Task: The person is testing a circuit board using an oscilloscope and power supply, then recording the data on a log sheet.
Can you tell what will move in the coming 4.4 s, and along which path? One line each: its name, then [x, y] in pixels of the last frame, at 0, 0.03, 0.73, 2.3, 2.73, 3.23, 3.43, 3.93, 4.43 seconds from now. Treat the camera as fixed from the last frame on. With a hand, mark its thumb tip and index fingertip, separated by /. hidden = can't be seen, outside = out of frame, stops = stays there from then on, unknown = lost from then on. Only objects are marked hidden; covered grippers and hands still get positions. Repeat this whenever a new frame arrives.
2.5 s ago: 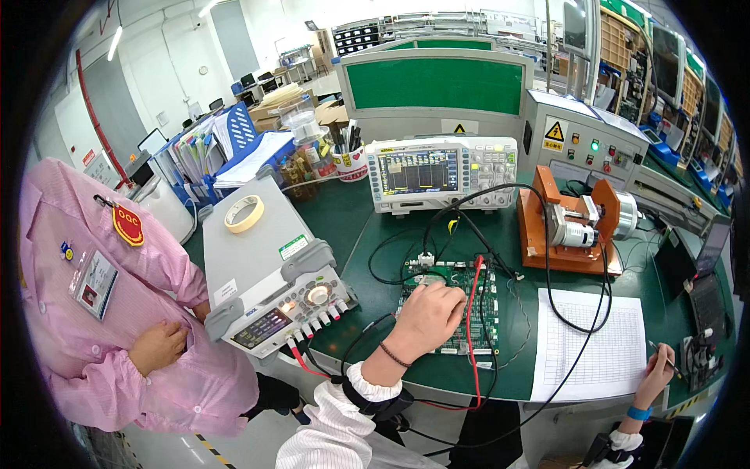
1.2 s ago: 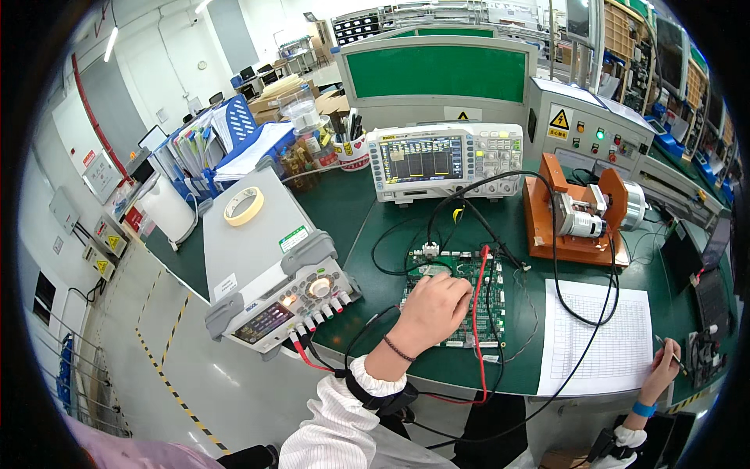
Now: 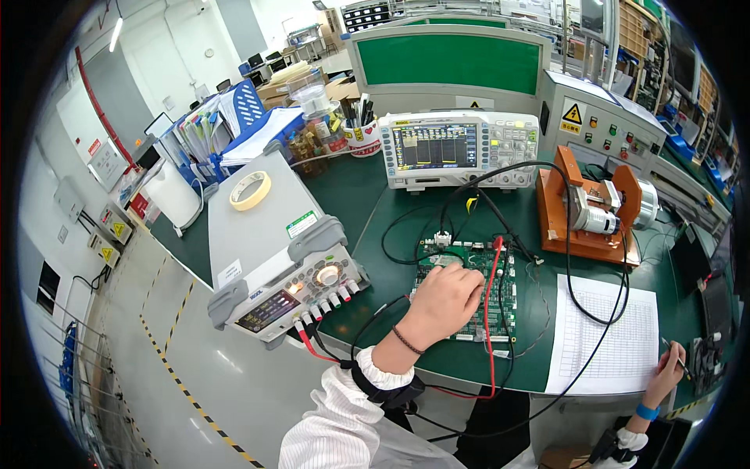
black pen with yellow label: [679, 360] [679, 360] [680, 360] [679, 362] [679, 361] [678, 361] [678, 361] [678, 359] [681, 338]
right hand: [676, 347]/[672, 343] [676, 346]/[672, 343] [677, 347]/[673, 343] [676, 348]/[672, 345] [676, 348]/[672, 345] [676, 348]/[671, 345] [676, 348]/[671, 344] [675, 345]/[670, 342] [672, 323]/[665, 323]

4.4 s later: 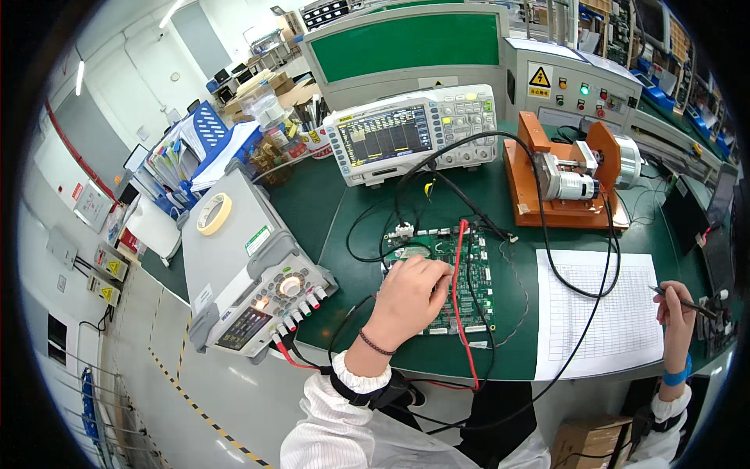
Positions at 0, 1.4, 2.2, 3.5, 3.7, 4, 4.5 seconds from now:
black pen with yellow label: [684, 303] [644, 317] [643, 321] [641, 322] [642, 322] [641, 320] [655, 304]
left hand: [446, 282]/[446, 274] [424, 281]/[427, 276] [422, 284]/[428, 276] [424, 282]/[429, 276] [426, 281]/[431, 274] [426, 283]/[429, 275] [433, 281]/[436, 267]
right hand: [672, 287]/[665, 287] [610, 318]/[613, 315] [609, 320]/[611, 316] [608, 321]/[611, 317] [609, 321]/[612, 317] [610, 319]/[613, 317] [626, 304]/[628, 307]

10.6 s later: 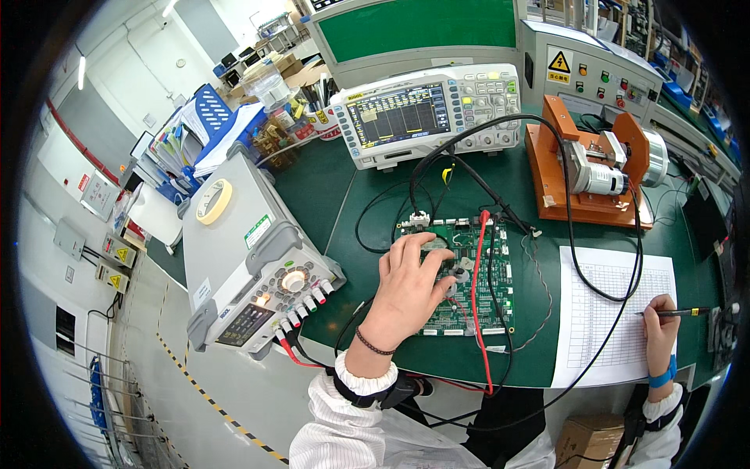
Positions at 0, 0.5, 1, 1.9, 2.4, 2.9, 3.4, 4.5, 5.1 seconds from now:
black pen with yellow label: [677, 313] [674, 308] [671, 322] [669, 322] [669, 325] [664, 324] [658, 330] [659, 332] [661, 325]
left hand: [447, 281]/[448, 256] [442, 283]/[444, 257] [443, 284]/[444, 257] [443, 282]/[444, 256] [446, 282]/[446, 257] [424, 295]/[430, 277] [431, 330]/[435, 323] [436, 328]/[440, 321] [440, 331]/[445, 325]
right hand: [649, 306]/[650, 312] [646, 306]/[647, 309] [642, 319]/[645, 317] [641, 318]/[644, 319] [642, 320]/[644, 320] [634, 320]/[635, 316] [629, 328]/[631, 324] [630, 330]/[632, 328] [632, 323]/[634, 322]

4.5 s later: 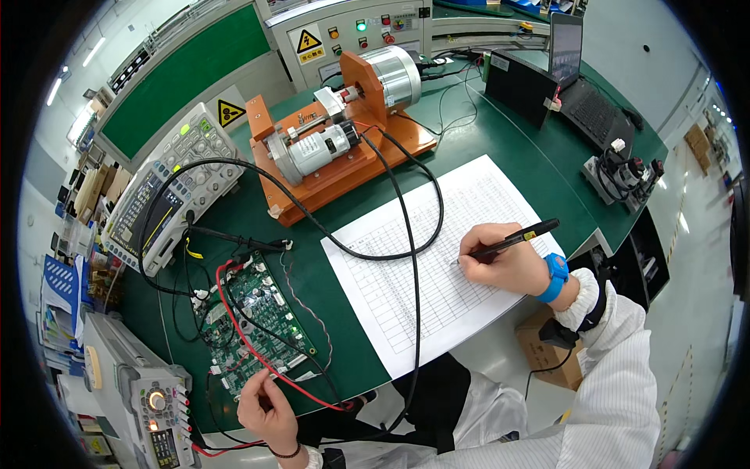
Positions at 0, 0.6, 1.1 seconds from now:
black pen with yellow label: [509, 242] [509, 231] [509, 204]
left hand: [265, 378]/[263, 371] [268, 380]/[266, 373] [215, 404]/[216, 393]
right hand: [464, 264]/[467, 259] [470, 251]/[470, 249] [475, 224]/[480, 225]

